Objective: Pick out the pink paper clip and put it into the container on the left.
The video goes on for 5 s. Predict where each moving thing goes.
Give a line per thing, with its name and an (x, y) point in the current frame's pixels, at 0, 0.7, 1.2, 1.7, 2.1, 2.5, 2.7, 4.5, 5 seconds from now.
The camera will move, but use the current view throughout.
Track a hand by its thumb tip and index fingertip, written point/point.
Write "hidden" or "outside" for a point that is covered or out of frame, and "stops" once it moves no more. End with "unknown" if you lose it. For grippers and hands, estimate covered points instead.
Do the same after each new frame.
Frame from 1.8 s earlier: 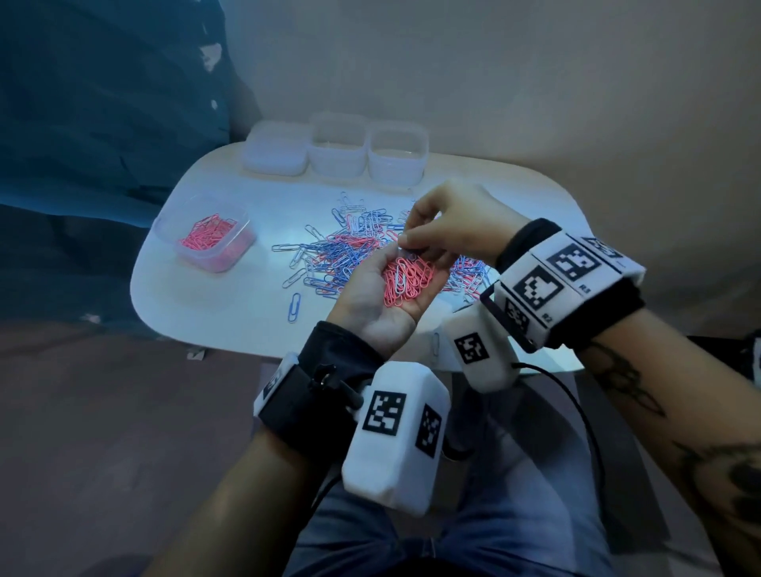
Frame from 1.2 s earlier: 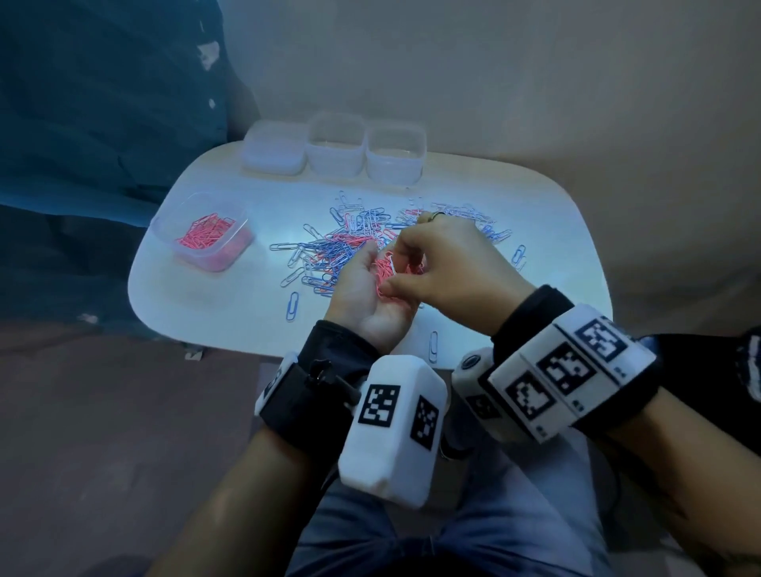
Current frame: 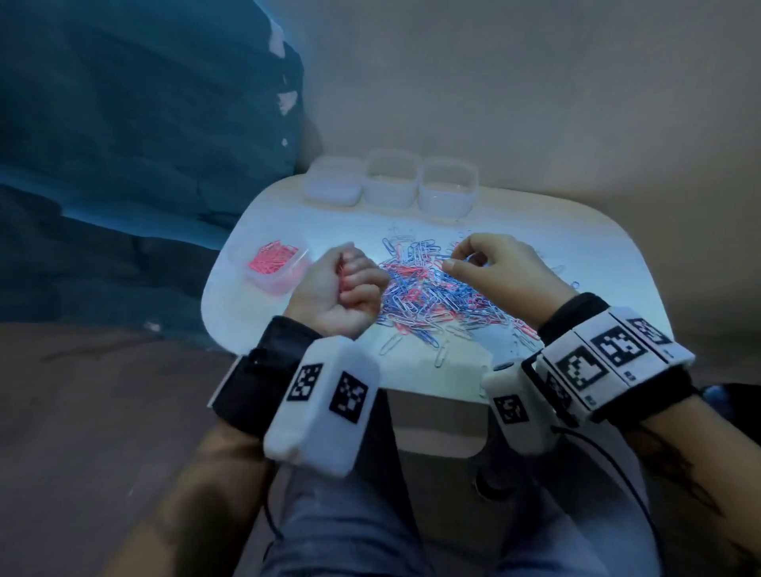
left hand: (360, 242)/(342, 259) (305, 229)/(296, 250) (407, 280)/(401, 267) (416, 280)/(403, 273) (397, 287)/(402, 262) (401, 274)/(404, 268) (417, 277)/(405, 267) unknown
right hand: (441, 260)/(448, 264) (465, 263)/(467, 272) (414, 272)/(398, 252) (416, 276)/(411, 253) (430, 274)/(429, 261) (432, 272)/(434, 262) (427, 272)/(418, 252) (420, 253)/(425, 254) (413, 270)/(421, 272)

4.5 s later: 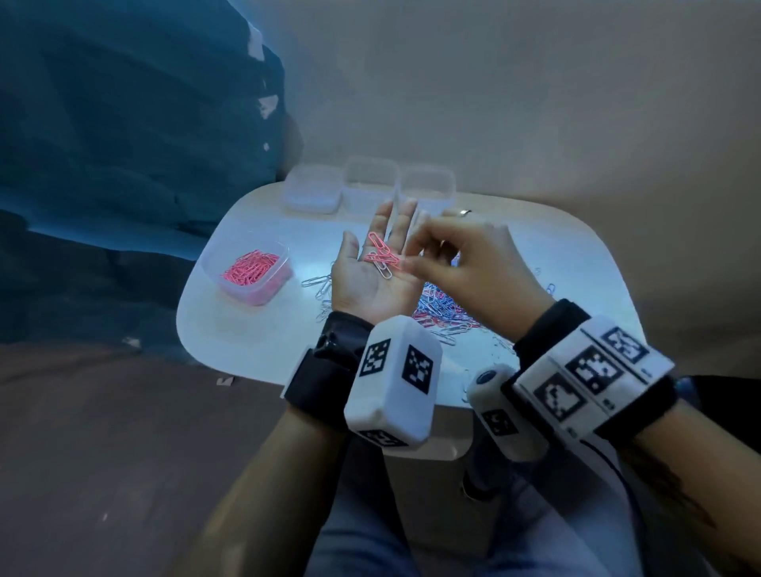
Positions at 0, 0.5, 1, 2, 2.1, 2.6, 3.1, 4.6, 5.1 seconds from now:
bunch of pink paper clips: hidden hidden (357, 298) (308, 296) (311, 297) (314, 301) (319, 302) (311, 286) (301, 292)
right hand: (402, 261)/(406, 262) (395, 278)/(403, 281) (428, 288)/(441, 294) (375, 282)/(372, 266) (376, 284)/(378, 273) (372, 275)/(369, 264) (378, 270)/(380, 268) (326, 270)/(354, 292) (402, 257)/(414, 257)

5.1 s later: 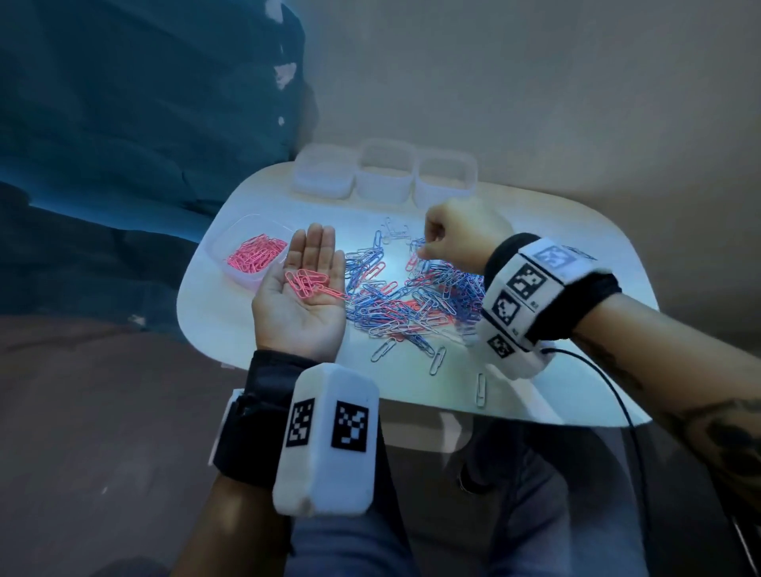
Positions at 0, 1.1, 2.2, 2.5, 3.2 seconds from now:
bunch of pink paper clips: (309, 283) (366, 279) (362, 288) (330, 285) (306, 299)
left hand: (292, 252)/(308, 229) (343, 253)/(377, 230) (344, 260)/(373, 239) (315, 253)/(330, 242) (319, 269)/(299, 283)
right hand: (418, 249)/(430, 250) (381, 245)/(373, 236) (385, 242)/(389, 234) (389, 240)/(392, 227) (398, 279)/(396, 285)

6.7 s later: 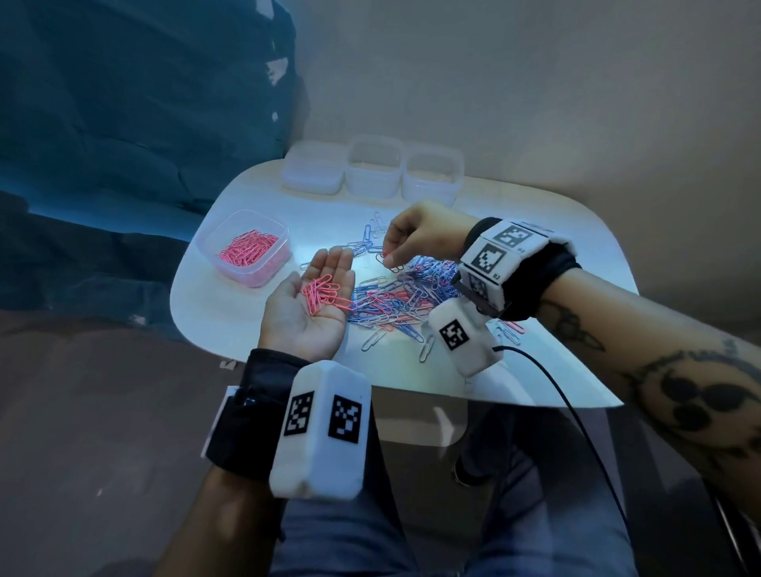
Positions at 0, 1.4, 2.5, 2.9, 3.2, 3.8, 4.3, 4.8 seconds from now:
bunch of pink paper clips: (321, 294) (308, 305) (323, 307) (338, 299) (393, 287) (377, 284) stops
left hand: (303, 269)/(330, 250) (322, 269)/(306, 285) (336, 277)/(322, 287) (337, 264)/(345, 265) (381, 249)/(414, 239) (372, 253)/(402, 239) (373, 253)/(400, 240) (367, 253)/(392, 238)
right hand: (383, 266)/(383, 256) (417, 304)/(415, 285) (416, 299)/(408, 294) (406, 281)/(400, 272) (403, 264)/(396, 262) (442, 246)/(425, 235) (417, 279)/(413, 287) (442, 245)/(439, 248)

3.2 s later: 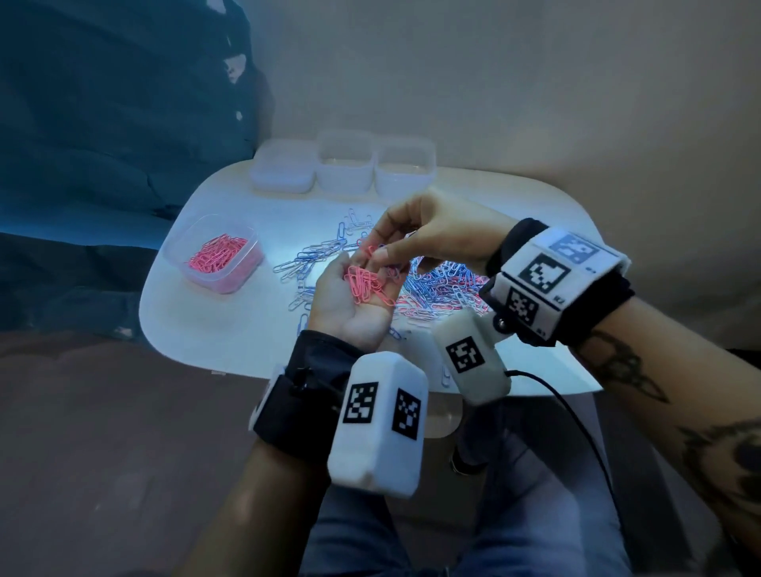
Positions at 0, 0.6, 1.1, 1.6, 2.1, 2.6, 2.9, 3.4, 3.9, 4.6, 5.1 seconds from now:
bunch of pink paper clips: (366, 284) (349, 283) (357, 284) (352, 280) (323, 287) (264, 291) (317, 295) (313, 281) (304, 287) (313, 290) (335, 280)
left hand: (353, 247)/(383, 235) (344, 251)/(372, 236) (344, 251)/(370, 236) (338, 251)/(360, 235) (323, 250)/(325, 245) (270, 247)/(254, 273) (306, 258)/(328, 246) (321, 252)/(309, 250) (315, 260)/(302, 263) (322, 265)/(309, 267) (323, 252)/(342, 237)
right hand: (373, 261)/(366, 259) (413, 240)/(395, 230) (390, 275)/(385, 283) (413, 239)/(410, 242) (368, 194)/(381, 198) (385, 286)/(377, 281) (386, 247)/(390, 244) (397, 255)/(388, 250) (389, 268)/(397, 234) (395, 266)/(399, 257) (379, 231)/(391, 229)

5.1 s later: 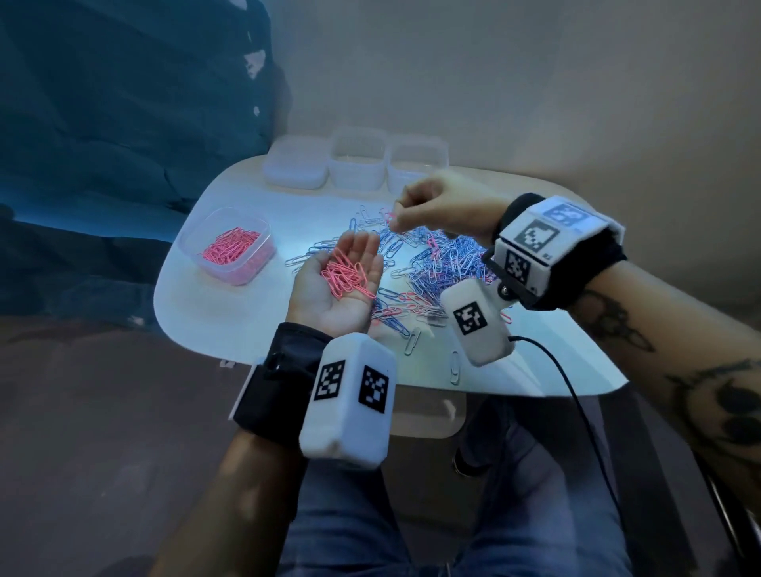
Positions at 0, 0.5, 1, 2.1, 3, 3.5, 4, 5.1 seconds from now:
bunch of pink paper clips: (345, 275) (290, 260) (233, 241) hidden hidden hidden hidden hidden
few pink paper clips: hidden hidden hidden hidden (496, 267) (524, 307) (504, 310) (486, 313)
left hand: (334, 247)/(353, 233) (287, 219)/(284, 221) (248, 195)/(256, 212) (337, 307)/(334, 296) (349, 300)/(361, 293) (363, 291)/(355, 290) (356, 268)/(349, 277) (351, 276)/(344, 284)
right hand: (390, 228)/(403, 226) (318, 202)/(324, 198) (383, 197)/(389, 202) (376, 287)/(376, 282) (494, 270)/(506, 260) (519, 308)/(519, 300) (504, 307)/(511, 302) (480, 313)/(487, 312)

